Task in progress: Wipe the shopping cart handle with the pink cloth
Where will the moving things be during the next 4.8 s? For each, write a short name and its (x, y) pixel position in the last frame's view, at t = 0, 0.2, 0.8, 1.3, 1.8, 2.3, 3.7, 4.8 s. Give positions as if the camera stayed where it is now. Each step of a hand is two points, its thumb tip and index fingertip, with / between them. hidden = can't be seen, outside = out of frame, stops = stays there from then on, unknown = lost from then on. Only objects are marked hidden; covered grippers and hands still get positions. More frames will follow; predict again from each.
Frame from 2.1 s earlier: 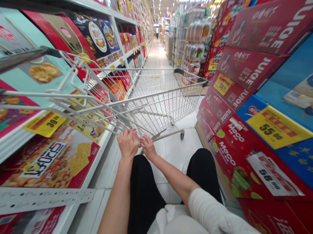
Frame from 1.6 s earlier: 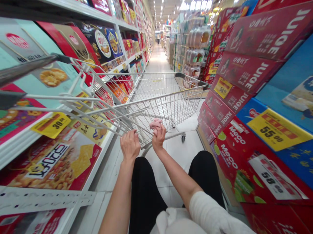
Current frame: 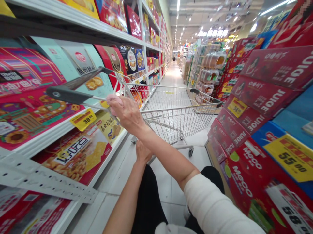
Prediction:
metal wire shopping cart: (161, 114) (161, 115) (163, 110) (166, 112) (173, 107) (178, 106) (172, 111) (178, 111)
pink cloth: (114, 103) (119, 105) (137, 104) (166, 100) (175, 94) (179, 101) (172, 81) (214, 91)
left hand: (154, 141)/(152, 136) (153, 142)/(152, 138) (125, 131)/(127, 125) (130, 84)/(136, 87) (163, 86)/(163, 88) (175, 87)/(175, 89) (168, 80)/(167, 81) (194, 88)/(192, 82)
right hand: (114, 108)/(108, 103) (116, 108)/(114, 102) (135, 100)/(136, 98) (166, 96)/(166, 96) (171, 103)/(171, 100) (173, 105)/(172, 103) (173, 85)/(168, 73) (213, 87)/(214, 75)

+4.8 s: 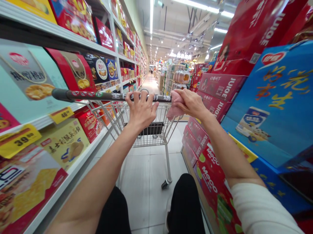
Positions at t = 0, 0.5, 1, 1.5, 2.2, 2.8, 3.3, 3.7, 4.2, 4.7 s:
metal wire shopping cart: (144, 124) (141, 123) (140, 124) (144, 124) (150, 122) (156, 125) (150, 122) (149, 121) (147, 124) (142, 123)
pink cloth: (175, 105) (147, 98) (178, 100) (131, 97) (186, 97) (127, 100) (148, 110) (178, 109) (171, 108) (169, 110)
left hand: (157, 103)/(156, 97) (146, 101)/(145, 98) (110, 90)/(113, 86) (81, 83)/(98, 92) (112, 93)/(114, 98) (131, 98)/(122, 85) (116, 100)/(131, 104) (142, 107)/(145, 114) (156, 110)/(155, 118) (160, 109)/(161, 116)
right hand: (174, 102)/(174, 92) (147, 100)/(145, 93) (179, 102)/(173, 94) (134, 94)/(134, 93) (185, 97)/(184, 92) (129, 102)/(123, 94) (143, 106)/(138, 102) (171, 113)/(162, 106) (170, 108)/(170, 103) (168, 107)/(174, 107)

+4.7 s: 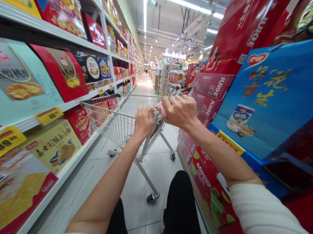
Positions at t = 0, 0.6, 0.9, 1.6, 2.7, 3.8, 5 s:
metal wire shopping cart: (134, 122) (131, 123) (127, 125) (124, 126) (122, 127) (126, 126) (129, 124)
pink cloth: (161, 109) (169, 108) (166, 110) (192, 98) (156, 118) (166, 119) (165, 117)
left hand: (152, 108)/(154, 116) (146, 116)/(147, 121) (148, 116)/(147, 123) (150, 118)/(149, 125) (149, 119)/(148, 125) (154, 117)/(153, 123) (155, 118)/(156, 121)
right hand: (160, 106)/(166, 106) (162, 108)/(170, 106) (151, 114)/(154, 109) (192, 99)/(190, 92) (156, 120)/(149, 118) (160, 124)/(161, 116) (164, 117)/(164, 117)

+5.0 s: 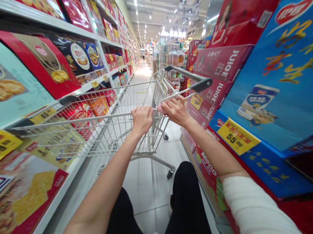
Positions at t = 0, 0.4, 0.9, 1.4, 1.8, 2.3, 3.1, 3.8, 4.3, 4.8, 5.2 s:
metal wire shopping cart: (122, 120) (124, 120) (126, 123) (128, 124) (124, 126) (122, 128) (119, 131) (117, 129) (118, 127) (122, 125) (132, 120)
pink cloth: (163, 108) (170, 108) (174, 108) (167, 106) (166, 104) (166, 103) (169, 102) (164, 104) (151, 106) (163, 104) (170, 105)
left hand: (152, 110)/(153, 113) (138, 110)/(134, 118) (148, 109)/(145, 116) (139, 107)/(135, 114) (142, 109)/(137, 118) (143, 109)/(139, 118) (143, 111)/(140, 118) (126, 114)/(121, 124) (123, 116)/(120, 122) (125, 115)/(124, 119) (161, 99)/(160, 113)
right hand: (162, 108)/(162, 108) (169, 111)/(167, 110) (169, 115)/(166, 112) (161, 107)/(167, 105) (161, 102)/(161, 101) (162, 99)/(162, 99) (164, 102)/(165, 102) (160, 101)/(161, 102) (146, 110)/(148, 107) (162, 108)/(159, 106) (171, 111)/(167, 108)

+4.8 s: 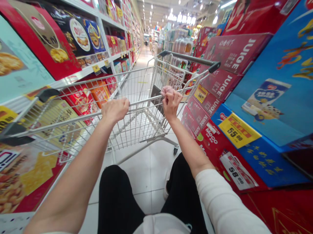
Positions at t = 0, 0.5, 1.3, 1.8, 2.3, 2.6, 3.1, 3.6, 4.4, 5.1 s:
metal wire shopping cart: (125, 110) (136, 106) (132, 109) (133, 112) (132, 110) (133, 110) stops
pink cloth: (167, 92) (175, 94) (174, 102) (169, 110) (165, 117) (167, 114) (172, 107) (177, 104) (170, 121) (179, 108)
left hand: (128, 100)/(127, 105) (166, 86)/(163, 101) (163, 87)/(162, 101) (157, 119)/(155, 111) (153, 126)/(152, 125) (157, 129)/(153, 122) (157, 128)/(158, 121) (155, 133)/(157, 122) stops
right hand: (166, 97)/(162, 94) (175, 100)/(171, 97) (170, 107)/(168, 102) (169, 115)/(163, 111) (166, 120)/(161, 116) (167, 118)/(163, 115) (172, 113)/(168, 108) (175, 110)/(171, 104) (171, 122)/(166, 118) (180, 112)/(174, 107)

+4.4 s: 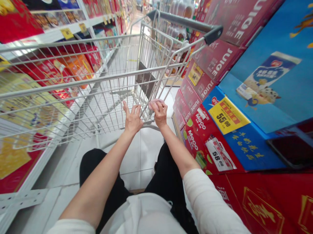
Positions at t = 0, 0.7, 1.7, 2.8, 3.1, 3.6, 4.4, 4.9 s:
metal wire shopping cart: (112, 90) (111, 89) (112, 88) (95, 89) (93, 90) (92, 92) stops
pink cloth: (156, 105) (166, 90) (153, 110) (144, 80) (144, 81) (141, 91) (139, 107) (139, 109)
left hand: (138, 121)/(141, 106) (138, 120)/(141, 105) (141, 123)/(140, 107) (115, 109)/(113, 91) (113, 106)/(115, 90) (113, 109)/(114, 90) (117, 124)/(119, 110) (117, 125)/(119, 111)
right hand: (157, 107)/(151, 102) (166, 95)/(160, 89) (154, 115)/(149, 110) (143, 87)/(137, 78) (141, 88)/(134, 80) (141, 96)/(134, 89) (137, 108)/(131, 104) (137, 111)/(131, 108)

